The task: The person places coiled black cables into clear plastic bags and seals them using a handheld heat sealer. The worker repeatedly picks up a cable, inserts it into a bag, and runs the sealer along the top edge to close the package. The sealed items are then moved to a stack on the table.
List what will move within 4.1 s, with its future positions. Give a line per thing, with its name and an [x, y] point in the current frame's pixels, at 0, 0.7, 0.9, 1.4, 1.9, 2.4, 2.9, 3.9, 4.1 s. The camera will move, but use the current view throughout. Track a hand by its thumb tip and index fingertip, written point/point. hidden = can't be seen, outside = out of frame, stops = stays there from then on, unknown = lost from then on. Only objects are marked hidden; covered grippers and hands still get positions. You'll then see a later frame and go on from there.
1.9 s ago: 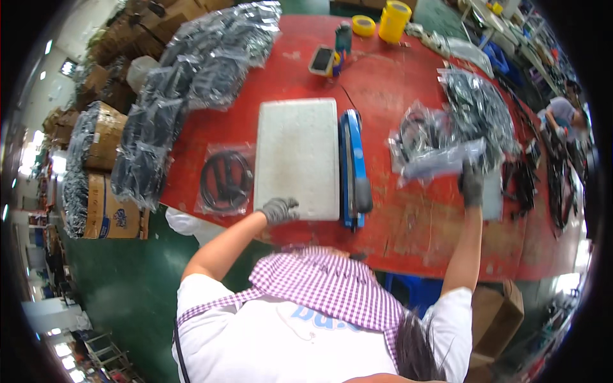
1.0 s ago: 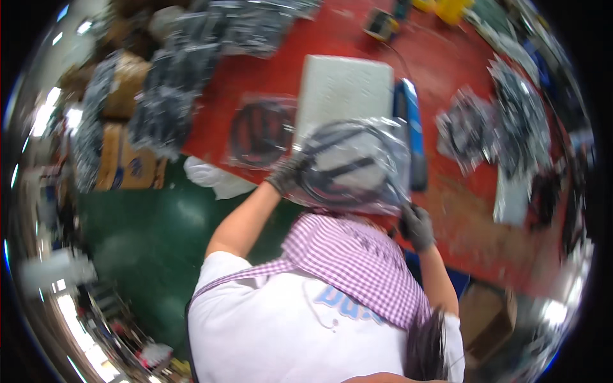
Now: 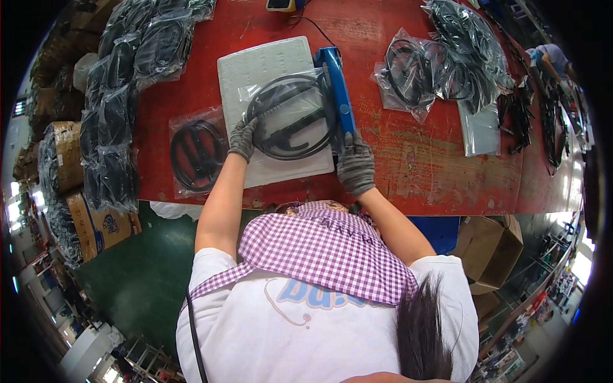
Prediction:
bagged coiled black cable: [290, 117] [293, 116] [291, 116] [291, 116] [236, 135] [194, 167] [195, 152] stops
bagged coiled black cable: [408, 74] [408, 74] [408, 74] [408, 74] [408, 74] [409, 68] [388, 103] [459, 81] [484, 112]
left hand: [254, 120]/[255, 115] [264, 148]/[268, 147] [291, 147]/[297, 147] [304, 140]/[306, 140] [212, 150]/[213, 148] [170, 164]/[163, 163] [204, 138]/[196, 130] [269, 145]/[270, 139] [299, 146]/[318, 145]
right hand: [343, 154]/[351, 134] [345, 155]/[349, 138] [345, 155]/[350, 138] [345, 155]/[349, 138] [390, 114]/[393, 109] [402, 80]/[417, 66] [371, 127]/[374, 126] [421, 97]/[418, 76] [429, 118]/[424, 115]

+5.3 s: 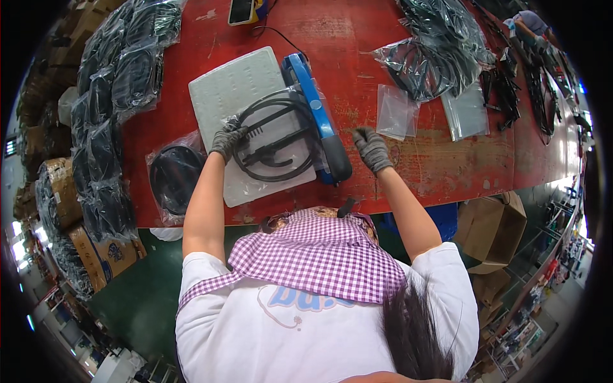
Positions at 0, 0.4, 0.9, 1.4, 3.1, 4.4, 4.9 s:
bagged coiled black cable: [276, 138] [269, 136] [276, 132] [272, 136] [173, 173] stops
bagged coiled black cable: [418, 69] [418, 69] [418, 69] [418, 69] [414, 72] [289, 185] [279, 137]
left hand: [247, 129]/[244, 125] [241, 127]/[238, 124] [242, 121]/[234, 112] [245, 163]/[244, 158] [142, 222]/[143, 222] [249, 168]/[251, 164] [242, 125]/[240, 125]
right hand: [353, 138]/[355, 133] [324, 162]/[327, 143] [327, 162]/[326, 144] [327, 162]/[326, 145] [455, 68]/[456, 70] [343, 206]/[343, 206] [343, 115]/[347, 116]

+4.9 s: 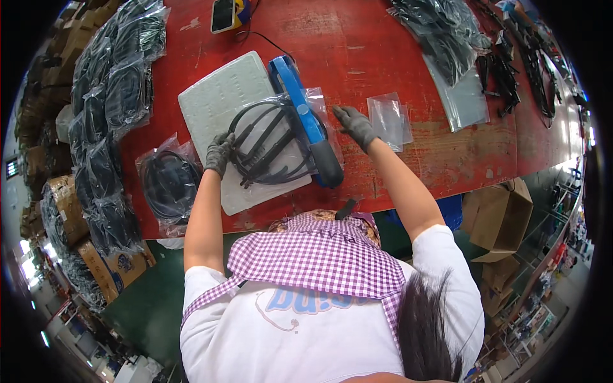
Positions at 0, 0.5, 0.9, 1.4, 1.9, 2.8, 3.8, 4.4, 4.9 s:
bagged coiled black cable: [272, 142] [272, 140] [259, 138] [258, 140] [259, 140] [255, 138] [177, 184] [183, 178] [182, 177]
small clear plastic bags: [389, 122] [389, 122] [389, 122] [389, 122] [389, 122] [389, 122] [389, 122] [366, 78] [334, 39]
left hand: [233, 134]/[232, 134] [240, 156]/[242, 153] [224, 151]/[226, 151] [222, 156]/[224, 155] [239, 185]/[237, 181] [270, 161]/[274, 165] [155, 197]/[145, 194] [218, 186]/[212, 181] [225, 190]/[221, 184]
right hand: [334, 115]/[339, 114] [317, 93]/[312, 107] [309, 87]/[317, 85] [314, 165]/[317, 143] [315, 166]/[316, 145] [318, 161]/[321, 140] [397, 154]/[412, 152] [389, 82]/[392, 80] [449, 38]/[442, 41]

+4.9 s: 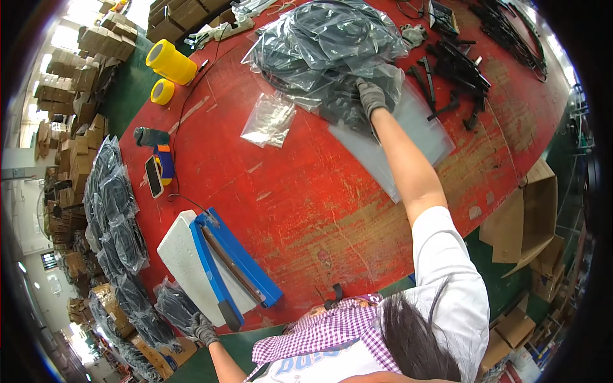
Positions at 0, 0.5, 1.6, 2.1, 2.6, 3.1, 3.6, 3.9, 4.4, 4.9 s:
blue heat sealer: [233, 266] [233, 266] [233, 266] [233, 266] [233, 266] [233, 266] [233, 266] [225, 260] [221, 267] [229, 255]
bagged coiled black cable: [321, 48] [295, 54] [306, 221] [274, 244] outside [241, 322] [223, 275] [221, 272] stops
left hand: [202, 317]/[199, 313] [205, 328]/[203, 325] [206, 314]/[204, 311] [195, 319]/[193, 316] [194, 338]/[206, 327] [218, 318]/[222, 312] [200, 277]/[202, 275] [199, 276]/[201, 273] [209, 288]/[210, 286] [210, 297]/[211, 294]
right hand: [359, 78]/[355, 85] [309, 42]/[315, 38] [344, 228]/[358, 227] [284, 241]/[292, 232] outside [270, 330]/[274, 329] [254, 278]/[262, 268] [249, 303]/[241, 287] [247, 300]/[237, 293] [256, 296]/[248, 288]

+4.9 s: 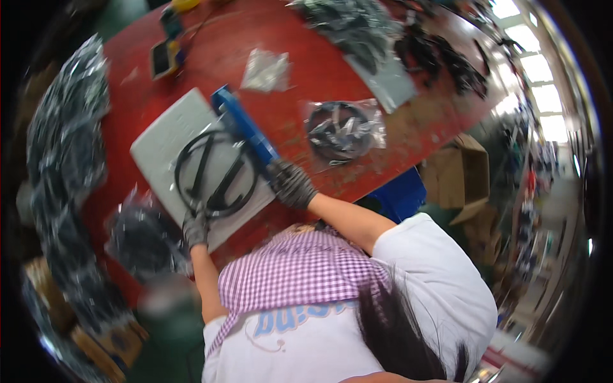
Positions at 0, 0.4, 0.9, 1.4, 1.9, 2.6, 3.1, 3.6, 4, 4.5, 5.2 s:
bagged coiled black cable: [216, 173] [214, 173] [214, 173] [220, 184] [210, 216] [143, 246] [94, 231] [88, 220] stops
left hand: [202, 204]/[196, 209] [194, 204]/[193, 205] [198, 197]/[188, 204] [213, 211]/[214, 210] [233, 245]/[221, 233] [177, 271]/[178, 266] [117, 254]/[117, 248] [110, 252]/[114, 244] [186, 238]/[184, 235] [220, 223]/[211, 211] [224, 214]/[215, 205]
right hand: [277, 185]/[272, 171] [274, 187]/[271, 171] [273, 183]/[267, 171] [311, 162]/[305, 163] [240, 198]/[238, 189] [161, 219]/[174, 218] [111, 210]/[123, 214] [123, 237]/[122, 233] [260, 225]/[262, 232] [370, 157]/[373, 150] [374, 140]/[373, 143]

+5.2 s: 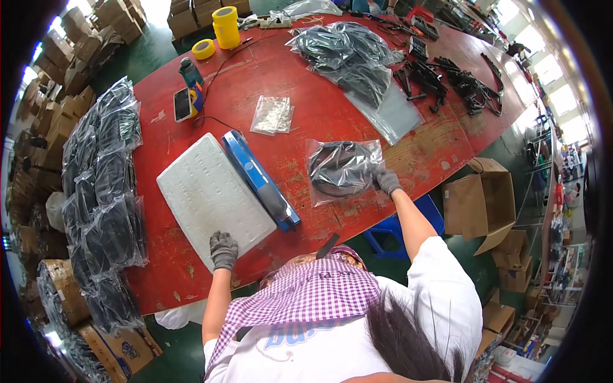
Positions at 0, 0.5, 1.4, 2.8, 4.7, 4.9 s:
bagged coiled black cable: [343, 169] [260, 196] [255, 209] [230, 202] [185, 278] [185, 268]
left hand: [235, 240]/[227, 232] [221, 218]/[252, 213] [218, 208]/[222, 202] [218, 225]/[217, 228] [205, 294]/[206, 290] [205, 288]/[205, 287]
right hand: [377, 172]/[377, 175] [243, 184]/[229, 175] [313, 215]/[310, 218] [278, 211]/[271, 196] [320, 194]/[319, 193] [339, 182]/[338, 186]

